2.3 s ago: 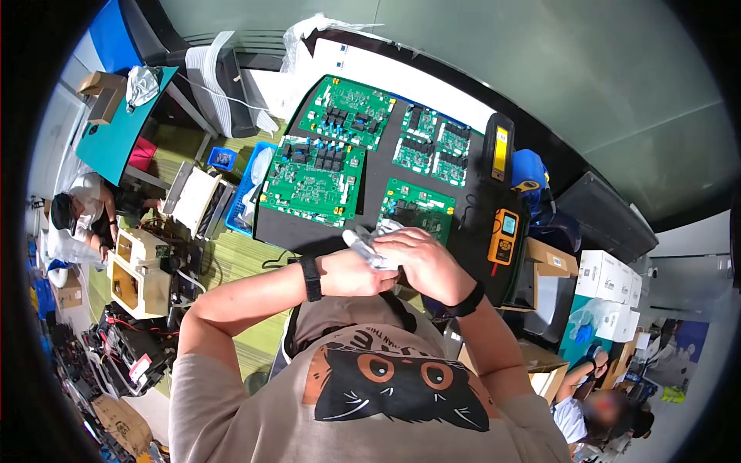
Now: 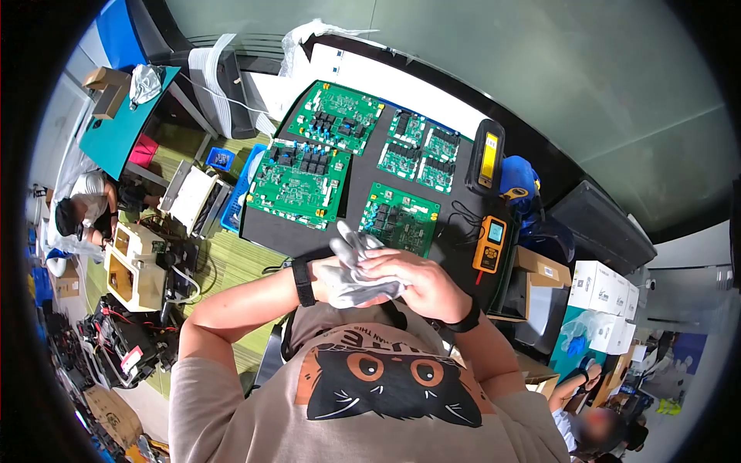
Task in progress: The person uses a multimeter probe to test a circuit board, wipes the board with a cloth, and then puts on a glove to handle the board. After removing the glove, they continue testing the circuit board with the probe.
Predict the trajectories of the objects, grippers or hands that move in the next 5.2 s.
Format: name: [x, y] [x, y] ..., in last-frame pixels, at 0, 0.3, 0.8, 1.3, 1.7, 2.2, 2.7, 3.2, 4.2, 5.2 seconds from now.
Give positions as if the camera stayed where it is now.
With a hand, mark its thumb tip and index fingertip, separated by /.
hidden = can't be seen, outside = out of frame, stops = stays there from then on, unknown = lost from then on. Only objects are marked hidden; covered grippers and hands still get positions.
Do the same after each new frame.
white work gloves with pink cuffs: [362, 271] [415, 244] [400, 258] [378, 264] [437, 228] [422, 240] [417, 243] [410, 254] [386, 268] [449, 220]
left hand: [371, 263]/[386, 280] [363, 294]/[381, 289] [362, 288]/[380, 279] [362, 290]/[381, 283] [363, 281]/[388, 275] [353, 282]/[381, 279] [363, 286]/[390, 285] [361, 279]/[395, 264] [367, 301]/[394, 299] [371, 288]/[386, 286]
right hand: [387, 283]/[372, 271] [431, 259]/[427, 247] [428, 277]/[413, 262] [407, 282]/[392, 265] [434, 252]/[440, 241] [441, 268]/[434, 249] [430, 265]/[427, 249] [426, 270]/[421, 254] [413, 285]/[399, 269] [447, 239]/[455, 233]

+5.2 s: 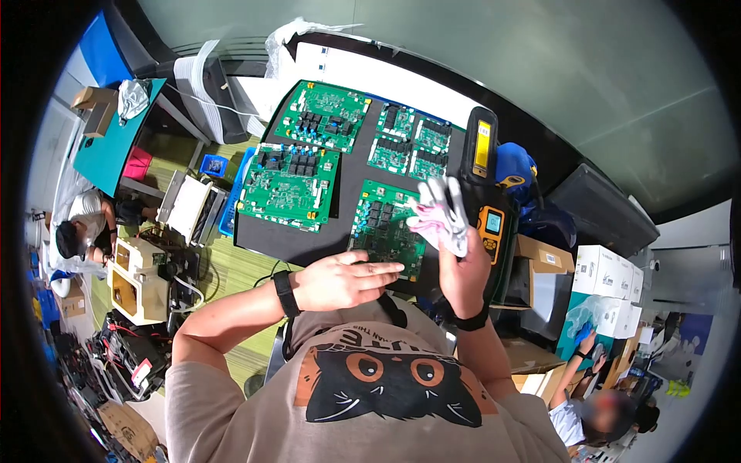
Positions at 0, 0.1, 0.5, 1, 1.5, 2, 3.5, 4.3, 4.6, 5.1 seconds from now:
white work gloves with pink cuffs: [441, 216] [409, 218] [357, 266] [345, 276] [416, 231] [375, 281] [465, 256] [414, 214] [423, 238] [399, 244]
left hand: [365, 290]/[380, 287] [372, 295]/[386, 293] [369, 301]/[382, 299] [375, 305]/[385, 297] [372, 303]/[403, 299] [370, 303]/[380, 287] [354, 271]/[366, 263] [413, 249]/[408, 230] [404, 286]/[426, 277] [369, 265]/[383, 249]
right hand: [439, 237]/[448, 229] [416, 250]/[420, 227] [395, 279]/[374, 264] [384, 280]/[359, 265] [420, 254]/[425, 234] [408, 292]/[395, 279] [478, 264]/[476, 249] [429, 245]/[430, 225] [438, 245]/[419, 232] [407, 252]/[398, 232]

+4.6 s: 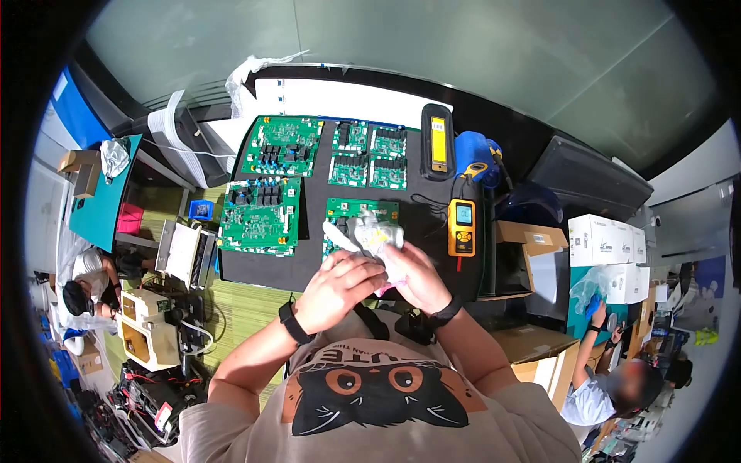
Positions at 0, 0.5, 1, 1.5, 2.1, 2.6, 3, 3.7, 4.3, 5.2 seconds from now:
white work gloves with pink cuffs: [375, 242] [348, 252] [293, 252] [250, 256] [263, 256] [280, 254] [313, 278] [431, 226] [449, 142] [439, 153]
thin black wire meter probe: [431, 227] [431, 227] [431, 227] [431, 227] [431, 227] [431, 227] [431, 227] [431, 227] [431, 227] [413, 220]
left hand: [364, 291]/[383, 279] [326, 276]/[333, 258] [285, 272]/[286, 259] [248, 263]/[250, 254] [262, 262]/[263, 248] [275, 254]/[279, 244] [292, 257]/[300, 266] [312, 258]/[310, 237] [296, 280]/[299, 274] [302, 283]/[304, 275]
right hand: [391, 246]/[373, 237] [361, 258]/[351, 241] [325, 232]/[298, 235] [268, 265]/[275, 245] [278, 251]/[287, 235] [298, 247]/[299, 242] [342, 258]/[331, 254] [449, 233]/[454, 224] [467, 146]/[461, 145] [399, 220]/[411, 231]

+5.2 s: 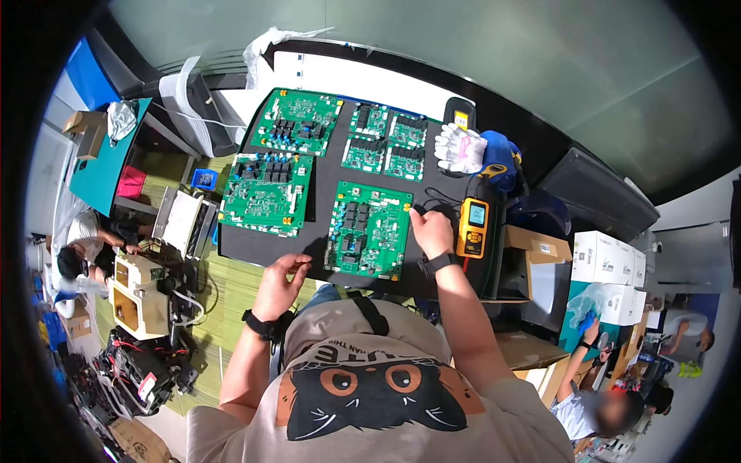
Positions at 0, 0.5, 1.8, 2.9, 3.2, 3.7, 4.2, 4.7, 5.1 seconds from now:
thin black wire meter probe: [425, 214] [426, 228] [396, 245] [384, 253] [384, 254] [386, 253] [386, 258] stops
left hand: [304, 268]/[307, 260] [296, 274]/[298, 264] [343, 266]/[344, 235] stops
right hand: [411, 213]/[421, 226] [422, 227]/[421, 233] [396, 249]/[390, 248] [379, 264]/[379, 258] [379, 263]/[379, 258] [380, 262]/[380, 259] [380, 265]/[379, 263] stops

